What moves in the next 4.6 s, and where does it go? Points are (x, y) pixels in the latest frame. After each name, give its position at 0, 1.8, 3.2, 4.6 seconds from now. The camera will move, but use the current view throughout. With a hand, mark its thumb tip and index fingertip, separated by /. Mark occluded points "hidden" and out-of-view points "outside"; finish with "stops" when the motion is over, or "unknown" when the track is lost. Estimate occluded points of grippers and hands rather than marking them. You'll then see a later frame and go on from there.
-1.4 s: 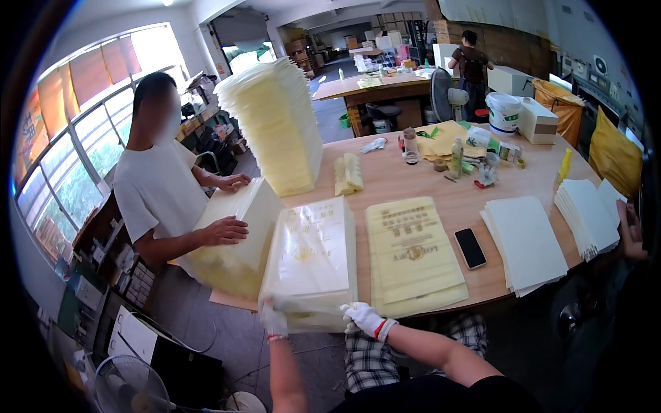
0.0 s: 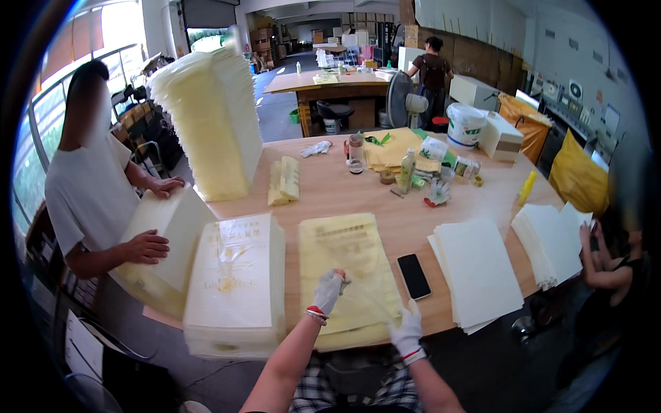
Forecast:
translucent plastic bag with gold print: (348, 274) (356, 286) (358, 285) (344, 338)
white paper sheet: (479, 271) (432, 335) (367, 339) (357, 331)
left hand: (341, 272)/(346, 276) (401, 371)/(395, 344) (330, 328)/(328, 321) (331, 389)/(332, 388)
right hand: (388, 319)/(402, 309) (444, 360)/(441, 352) (407, 328)/(415, 306) (406, 370)/(400, 366)

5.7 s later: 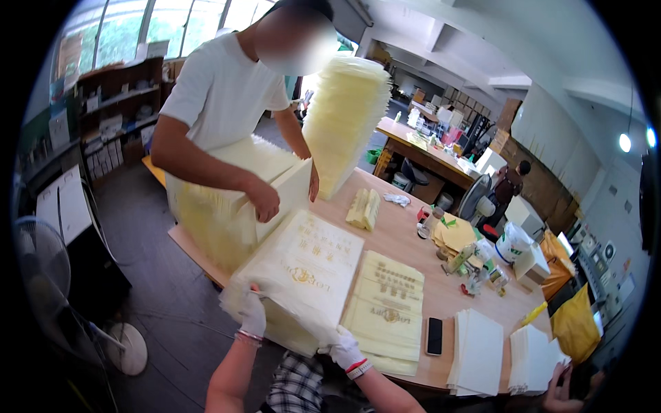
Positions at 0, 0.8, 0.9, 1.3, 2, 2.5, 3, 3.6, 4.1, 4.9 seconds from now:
translucent plastic bag with gold print: (387, 305) (387, 305) (387, 305) (386, 312) (386, 312) (389, 313) (383, 314) (383, 314) (386, 313) (387, 322)
white paper sheet: (478, 351) (478, 351) (478, 351) (478, 351) (478, 351) (480, 355) (477, 364) (434, 377) (409, 371) (368, 368)
left hand: (253, 294)/(255, 293) (352, 378)/(353, 373) (379, 365)/(378, 359) (372, 348)/(366, 347) (408, 312)/(409, 305) (387, 335)/(396, 321) (411, 386)/(417, 390) outside/(408, 399) (407, 336)/(410, 324) (356, 334)/(358, 325)
right hand: (330, 328)/(322, 326) (344, 397)/(337, 398) (357, 408)/(350, 407) (365, 390)/(356, 388) (383, 327)/(389, 322) (439, 385)/(459, 370) (450, 380)/(450, 377) (406, 397)/(409, 393) (416, 406)/(422, 395) (413, 367)/(427, 349)

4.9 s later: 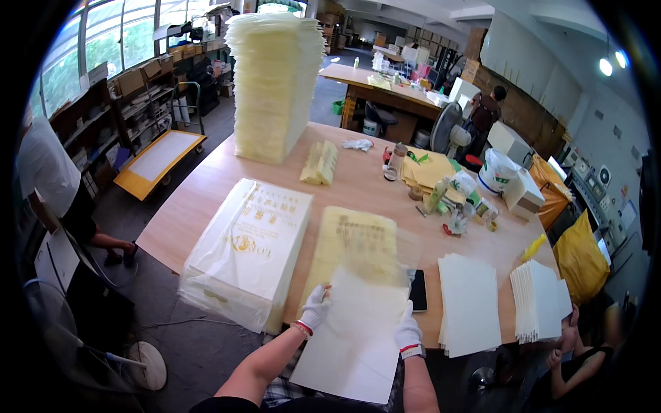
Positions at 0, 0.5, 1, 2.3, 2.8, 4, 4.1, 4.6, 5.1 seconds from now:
translucent plastic bag with gold print: (367, 279) (349, 304) (348, 322) (250, 243) stops
white paper sheet: (353, 332) (339, 354) (351, 323) (259, 237) hidden hidden hidden hidden hidden
left hand: (329, 299)/(329, 288) (291, 376)/(288, 371) (286, 379)/(290, 378) (344, 345)/(343, 339) (354, 313)/(350, 312) (358, 271)/(360, 269) (366, 268)/(368, 262) (341, 301)/(346, 288) (410, 357)/(413, 353)
right hand: (400, 326)/(412, 304) (373, 388)/(385, 368) (375, 406)/(378, 392) (369, 377)/(363, 376) (358, 337)/(350, 334) (355, 301)/(364, 292) (352, 292)/(361, 286) (433, 353)/(451, 339) (444, 344)/(448, 337)

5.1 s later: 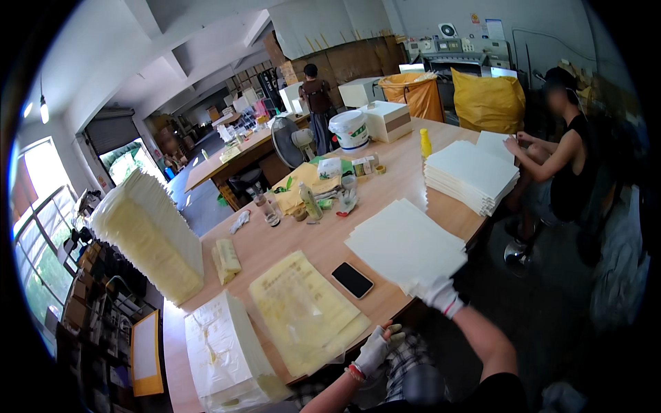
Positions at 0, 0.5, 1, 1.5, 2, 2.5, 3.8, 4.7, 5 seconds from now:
translucent plastic bag with gold print: (304, 310) (304, 310) (292, 307) (296, 315) (313, 312) (330, 331) (223, 357) stops
white paper sheet: (409, 246) (384, 321) (393, 300) (354, 333) (343, 348) (357, 368) (225, 349) (223, 348) hidden
left hand: (388, 332)/(394, 324) (383, 369)/(369, 352) (300, 337)/(285, 324) (315, 313)/(320, 307) (347, 354)/(346, 344) (325, 389)/(320, 387) (209, 396)/(210, 395) (340, 341)/(337, 343) (327, 336)/(326, 338)
right hand: (415, 294)/(414, 285) (401, 344)/(396, 339) (398, 336)/(402, 325) (397, 349)/(393, 338) (365, 318)/(362, 303) (396, 350)/(386, 328) (272, 384)/(271, 386) (387, 373)/(385, 374) (339, 348)/(342, 352)

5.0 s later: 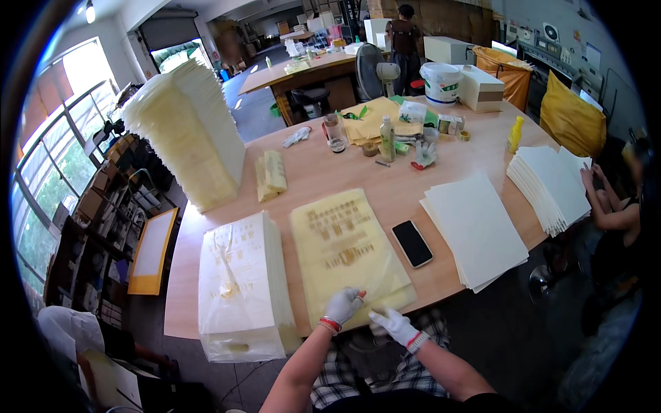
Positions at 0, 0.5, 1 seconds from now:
translucent plastic bag with gold print: (349, 253) (341, 251) (340, 263)
left hand: (363, 295)/(359, 296) (343, 256)/(342, 251) (342, 292)/(330, 272)
right hand: (373, 314)/(372, 318) (358, 297)/(366, 283) (421, 305)/(425, 292)

